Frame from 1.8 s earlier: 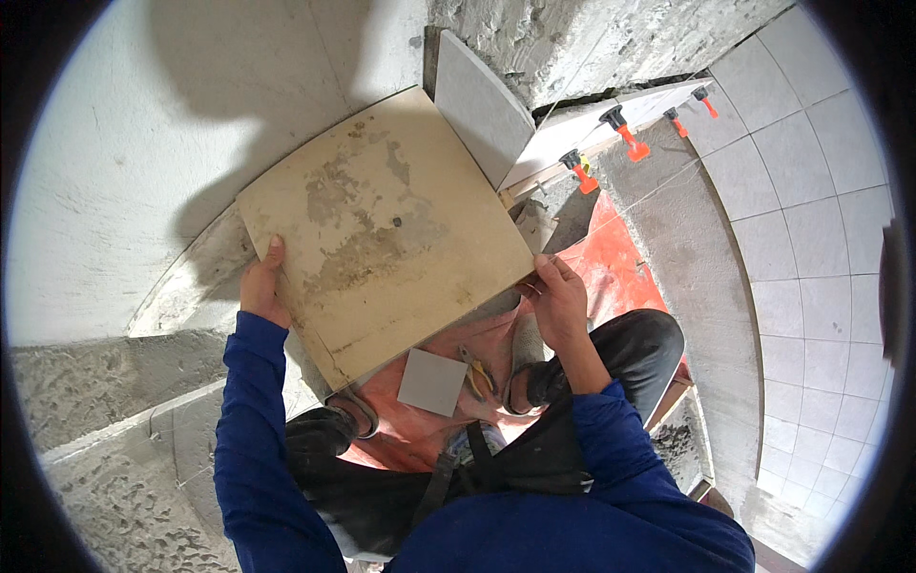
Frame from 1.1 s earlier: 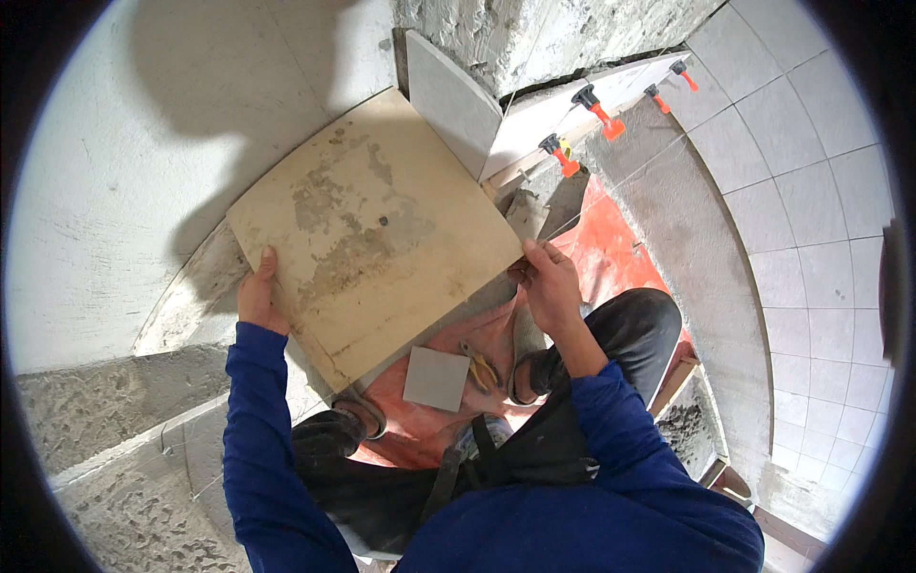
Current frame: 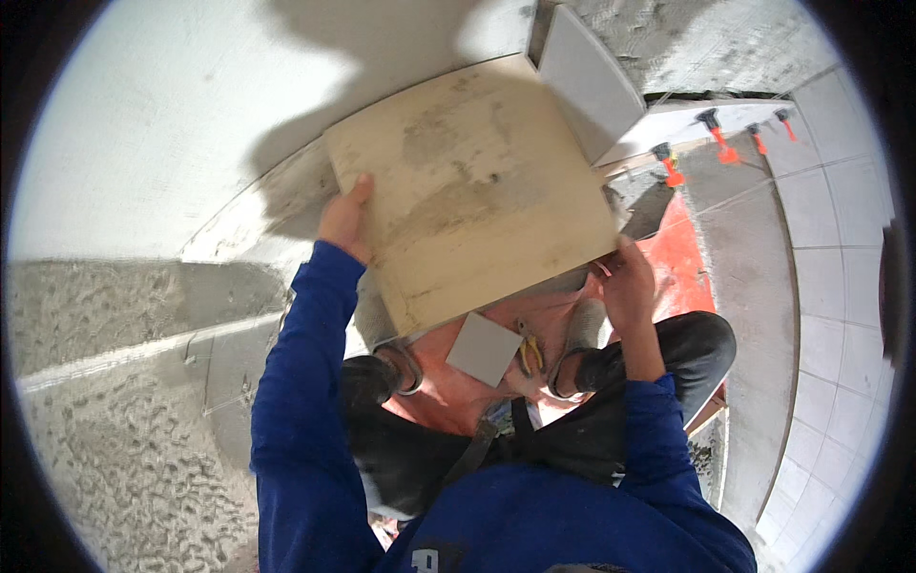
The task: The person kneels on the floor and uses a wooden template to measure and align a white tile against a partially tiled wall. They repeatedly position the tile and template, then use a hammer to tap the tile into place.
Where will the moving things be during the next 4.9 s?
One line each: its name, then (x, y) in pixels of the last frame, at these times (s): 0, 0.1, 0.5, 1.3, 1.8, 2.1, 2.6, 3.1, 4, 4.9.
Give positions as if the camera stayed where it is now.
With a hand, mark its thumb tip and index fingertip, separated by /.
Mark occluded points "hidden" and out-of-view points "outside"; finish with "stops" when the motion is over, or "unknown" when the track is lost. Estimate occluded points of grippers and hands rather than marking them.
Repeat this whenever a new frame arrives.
large beige stained tile: (465, 193) (469, 189) (436, 199) (523, 355) (421, 245) (449, 209) (446, 174) (461, 177) (455, 183) (458, 191)
left hand: (365, 173)/(382, 176) (364, 175)/(380, 176) (312, 213)/(330, 198) (463, 363)/(448, 340) (261, 284)/(297, 246) (293, 199)/(318, 180) (324, 158)/(339, 157) (339, 162)/(352, 161) (353, 175)/(373, 173) (354, 175)/(374, 174)
right hand: (627, 241)/(609, 239) (623, 241)/(606, 239) (634, 245)/(604, 231) (725, 287)/(704, 267) (617, 318)/(599, 296) (593, 292)/(576, 279) (582, 252)/(570, 240) (593, 261)/(585, 233) (604, 284)/(598, 273) (549, 293)/(543, 273)

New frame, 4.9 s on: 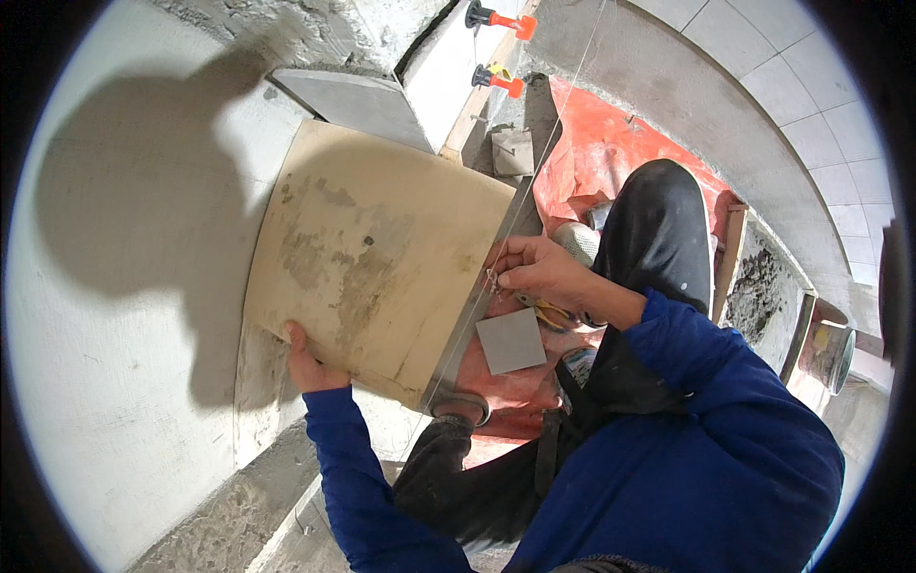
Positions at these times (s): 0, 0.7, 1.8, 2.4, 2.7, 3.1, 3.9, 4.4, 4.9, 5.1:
right hand: (499, 282)/(484, 267) (495, 243)/(493, 250) (489, 248)/(495, 258) (492, 251)/(499, 258) (493, 251)/(503, 260) (492, 249)/(504, 261) (495, 256)/(499, 262) (497, 270)/(493, 268) (509, 296)/(501, 293) (510, 279)/(502, 278)

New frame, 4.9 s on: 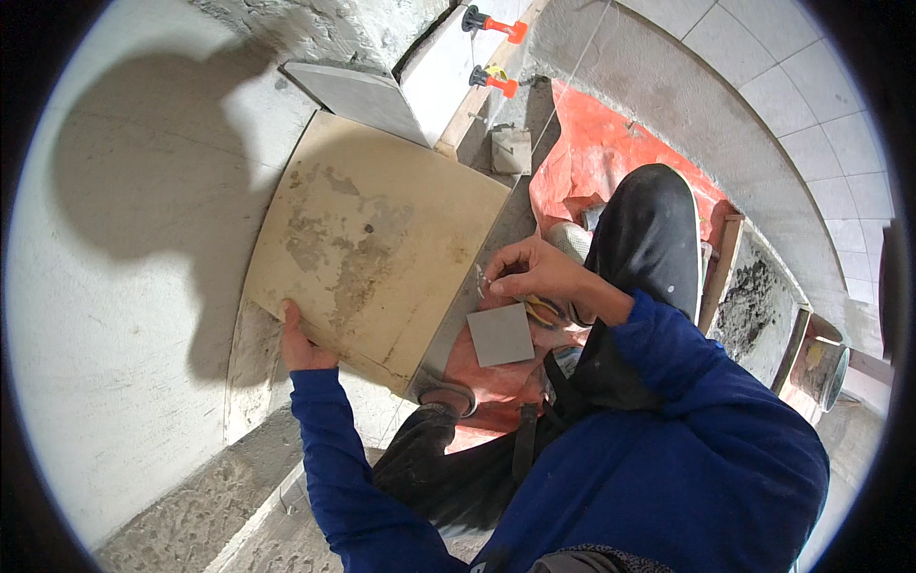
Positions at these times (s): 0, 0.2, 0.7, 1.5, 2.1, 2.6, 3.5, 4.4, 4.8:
right hand: (495, 286)/(488, 283) (498, 270)/(490, 269) (494, 238)/(481, 233) (492, 265)/(477, 249) (505, 256)/(484, 239) (507, 245)/(479, 226) (499, 228)/(488, 203) (460, 148)/(459, 142) (471, 164)/(472, 158)

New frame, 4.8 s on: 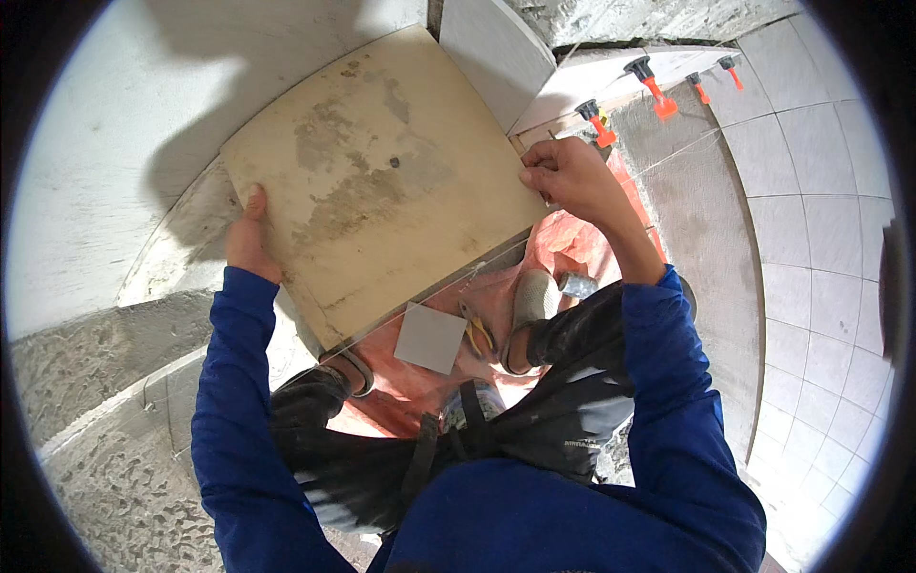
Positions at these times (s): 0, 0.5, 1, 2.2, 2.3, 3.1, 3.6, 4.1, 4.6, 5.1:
large beige stained tile: (381, 183) (383, 184) (377, 191) (373, 189) (375, 188) (506, 330) (523, 287) (500, 225) (474, 209) (476, 202)
left hand: (258, 186)/(277, 185) (259, 190)/(279, 186) (262, 187)/(282, 190) (268, 187)/(286, 191) (266, 189)/(287, 191) (321, 347)/(325, 313) (438, 318)/(430, 311) (434, 257)/(419, 261) (405, 255)/(397, 253) (406, 243)/(396, 246)
right hand: (527, 175)/(528, 170) (528, 181)/(529, 174) (534, 182)/(534, 178) (534, 170)/(537, 183) (533, 170)/(540, 185) (669, 242)/(641, 199) (601, 254)/(600, 241) (567, 179)/(563, 163) (535, 154)/(530, 139) (531, 149)/(529, 136)

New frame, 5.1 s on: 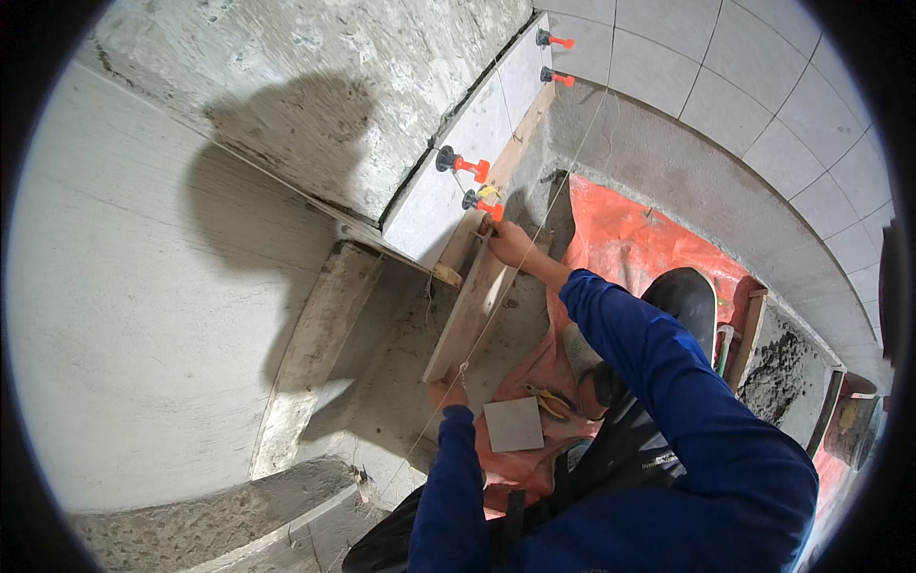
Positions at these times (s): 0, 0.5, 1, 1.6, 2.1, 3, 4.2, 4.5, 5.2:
mallet with wooden handle: hidden hidden hidden (622, 337) (626, 313) (327, 197) (362, 213) (362, 212) (343, 200)
left hand: (452, 363)/(448, 368) (449, 361)/(439, 361) (462, 392)/(442, 378) (474, 445)/(468, 425) (397, 365)/(386, 336) (438, 248)/(407, 215) (444, 241)/(408, 207) (445, 240)/(410, 206) (421, 229)/(387, 193)
right hand: (491, 239)/(484, 230) (496, 241)/(496, 218) (703, 283)/(694, 265) (637, 420)/(638, 412) (622, 351)/(624, 341) (298, 314)/(254, 303) (331, 249)/(309, 277) (333, 246)/(313, 271) (307, 238)/(289, 267)

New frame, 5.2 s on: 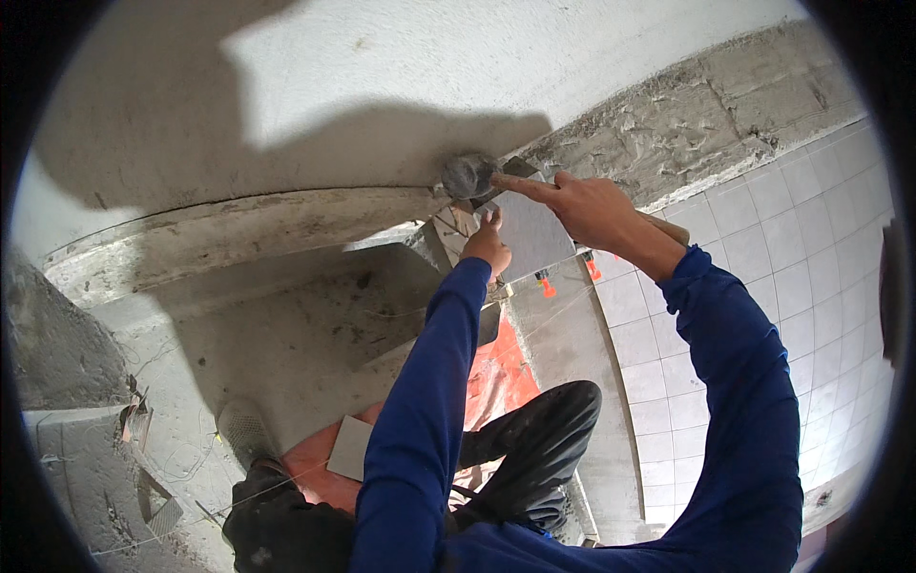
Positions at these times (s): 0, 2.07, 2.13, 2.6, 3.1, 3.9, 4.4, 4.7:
mallet with wooden handle: (494, 180) (489, 446) (486, 450) hidden hidden hidden hidden hidden
left hand: (498, 252)/(494, 208) (517, 192)/(487, 171) (518, 193)/(485, 170) (490, 266)/(470, 230) (458, 262)/(454, 218) (445, 256)/(449, 214) (470, 348)/(480, 324) (478, 427)/(496, 403)
right hand: (565, 202)/(511, 180) (477, 469)/(482, 463) (472, 474)/(478, 469) (464, 479)/(467, 476) (461, 473)/(457, 476) stops

